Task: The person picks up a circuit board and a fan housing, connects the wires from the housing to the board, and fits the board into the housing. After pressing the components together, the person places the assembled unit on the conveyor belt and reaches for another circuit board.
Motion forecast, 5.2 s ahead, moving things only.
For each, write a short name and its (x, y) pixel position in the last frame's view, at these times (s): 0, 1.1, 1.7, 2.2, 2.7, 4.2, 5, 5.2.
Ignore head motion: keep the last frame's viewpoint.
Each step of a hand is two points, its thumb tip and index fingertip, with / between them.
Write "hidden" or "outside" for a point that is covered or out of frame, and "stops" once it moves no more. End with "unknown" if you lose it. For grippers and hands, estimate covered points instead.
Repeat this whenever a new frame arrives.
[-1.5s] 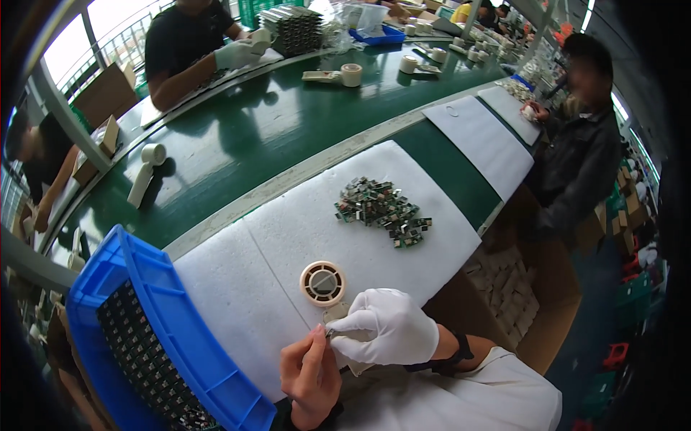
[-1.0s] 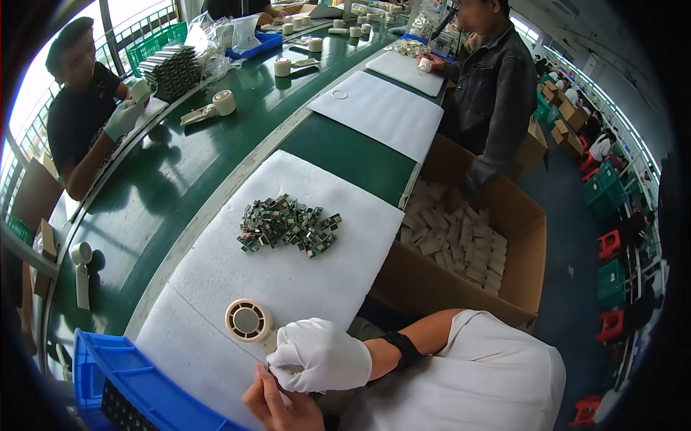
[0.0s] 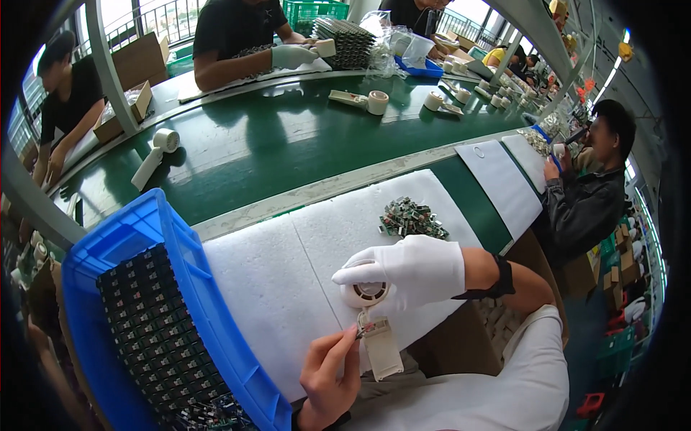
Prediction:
cream handheld fan housing: (373, 321) (370, 336) (346, 192) (345, 143) (340, 152) (340, 152) hidden hidden
small green circuit board: (358, 333) hidden (298, 174) (329, 129) (325, 144) (325, 144) hidden hidden
cream handheld fan housing: (363, 101) (363, 101) (363, 101) (363, 101) (335, 106) (411, 307) (371, 302) (385, 304)
small green circuit board: hidden hidden hidden hidden hidden (377, 226) (376, 363) (409, 364)
left hand: (353, 344)/(352, 329) (371, 351)/(372, 331) (376, 356)/(351, 331) (380, 356)/(368, 334) (374, 345)/(367, 328) (379, 236)/(361, 230) (373, 364)/(373, 349) (392, 370)/(398, 354)
right hand: (372, 313)/(345, 279) (357, 309)/(355, 294) (365, 165)/(366, 162) (357, 127)/(369, 123) (330, 106)/(341, 92) (458, 287)/(455, 287) (398, 316)/(374, 303) (381, 322)/(355, 308)

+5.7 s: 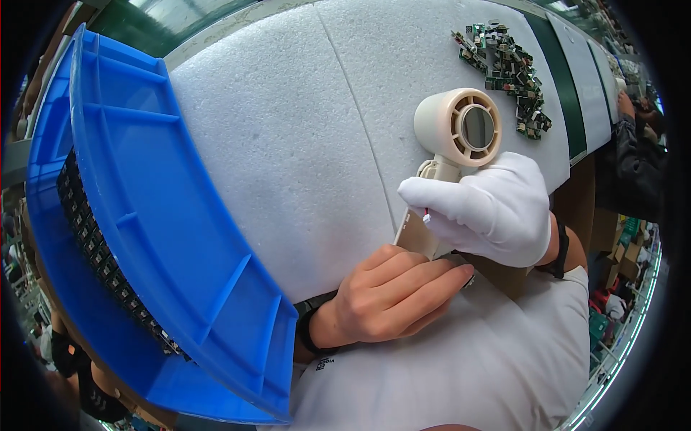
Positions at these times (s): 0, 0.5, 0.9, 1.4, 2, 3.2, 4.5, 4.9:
cream handheld fan housing: (443, 169) (431, 172) (437, 181) (437, 170) (445, 176) (455, 193) (445, 181) (445, 181)
small green circuit board: (469, 282) (466, 265) (473, 271) (461, 279) (406, 212) (425, 238) (415, 213) (418, 212)
left hand: (441, 287)/(463, 264) (437, 273)/(462, 263) (438, 274)/(463, 263) (434, 277)/(457, 264) (396, 227)/(397, 192) (407, 249)/(419, 218) (402, 229)/(406, 200) (406, 230)/(410, 198)
right hand: (433, 209)/(409, 193) (441, 197)/(435, 171) (445, 200)/(421, 174) (430, 199)/(413, 191) (430, 207)/(423, 198) (433, 229)/(435, 219) (442, 222)/(442, 199) (442, 205)/(445, 192)

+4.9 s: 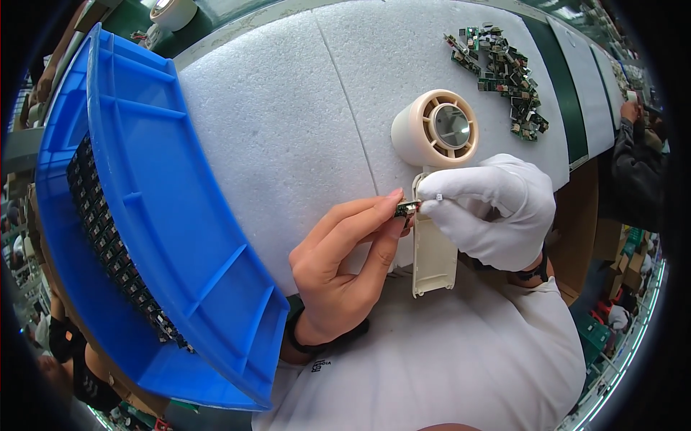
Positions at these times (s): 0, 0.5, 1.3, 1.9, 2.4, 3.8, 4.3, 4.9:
cream handheld fan housing: (434, 176) (434, 176) (434, 176) (434, 176) (434, 176) (440, 107) outside outside
small green circuit board: (406, 209) (408, 206) (403, 207) (401, 210) (400, 213) (393, 120) outside outside
left hand: (394, 227)/(397, 194) (393, 224)/(395, 193) (388, 225)/(395, 201) (390, 225)/(400, 202) (388, 226)/(397, 207) (381, 237)/(363, 223) (394, 239)/(394, 230) (404, 241)/(420, 231)
right hand: (430, 203)/(430, 188) (434, 195)/(427, 192) (432, 199)/(421, 200) (430, 204)/(424, 199) (417, 223)/(412, 210) (423, 63)/(401, 32) outside outside

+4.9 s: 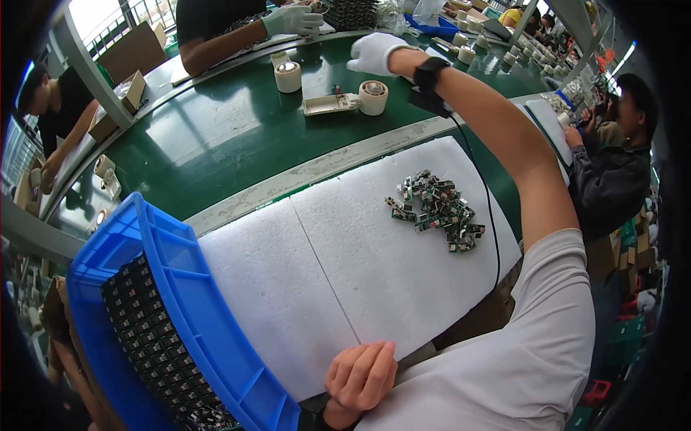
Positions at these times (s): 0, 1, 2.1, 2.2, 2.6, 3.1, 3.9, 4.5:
cream handheld fan housing: (285, 72) (238, 108) (426, 287) (426, 287) (430, 286) (433, 282) (406, 306) (395, 295)
small green circuit board: hidden hidden hidden hidden hidden (417, 266) (337, 324) (389, 351)
left hand: (380, 353)/(389, 344) (377, 358)/(387, 350) (385, 220)/(389, 212) (381, 213)/(384, 207) (378, 208)/(379, 197) (413, 275)/(404, 264) (336, 335)/(329, 325) (388, 358)/(384, 357)
right hand: (348, 68)/(358, 61) (282, 114)/(271, 98) (436, 300)/(437, 303) (438, 298)/(438, 301) (439, 293)/(443, 297) (433, 286)/(453, 257) (402, 288)/(380, 257) (392, 269)/(405, 228)

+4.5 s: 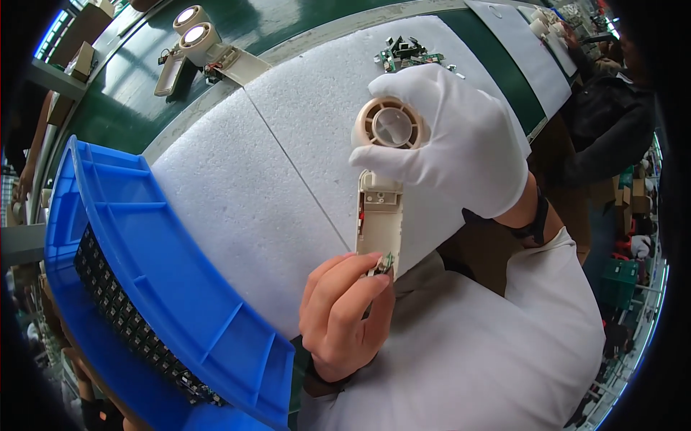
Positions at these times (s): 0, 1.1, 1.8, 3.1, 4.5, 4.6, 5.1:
cream handheld fan housing: (382, 185) (393, 188) (393, 190) (393, 190) (401, 188) (402, 192) (399, 195)
small green circuit board: (383, 264) hidden (347, 243) (363, 231) (380, 219) (385, 227) (390, 227)
left hand: (384, 273)/(376, 273) (400, 283)/(392, 270) (359, 251)/(337, 230) (378, 237)/(356, 215) (374, 241)/(368, 211) (377, 248)/(374, 217) (379, 246)/(381, 219)
right hand: (374, 151)/(383, 91) (387, 225)/(372, 204) (396, 215)/(377, 211) (394, 218)/(382, 210) (398, 215)/(391, 208) (393, 220)/(388, 209) (395, 225)/(387, 210)

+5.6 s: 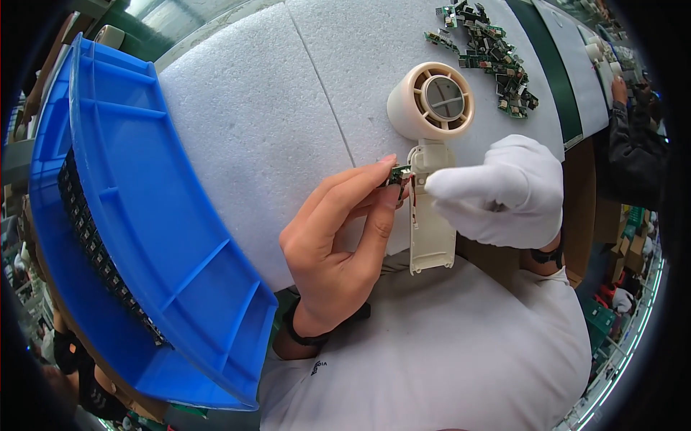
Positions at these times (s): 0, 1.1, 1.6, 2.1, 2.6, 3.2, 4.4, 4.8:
small green circuit board: (397, 175) (395, 169) (397, 169) (408, 172) (409, 176) (402, 184) (398, 160) (406, 159)
left hand: (389, 198)/(389, 162) (385, 194)/(387, 156) (388, 193)/(388, 156) (388, 193)/(392, 158) (393, 198)/(398, 167) (386, 206)/(395, 184) (392, 182)/(391, 148) (397, 183)/(399, 153)
right hand: (446, 193)/(437, 180) (457, 185)/(455, 146) (424, 198)/(416, 186) (441, 161)/(431, 154) (432, 169)/(420, 162) (404, 194)/(409, 175) (424, 156)/(417, 139) (423, 159)/(415, 144)

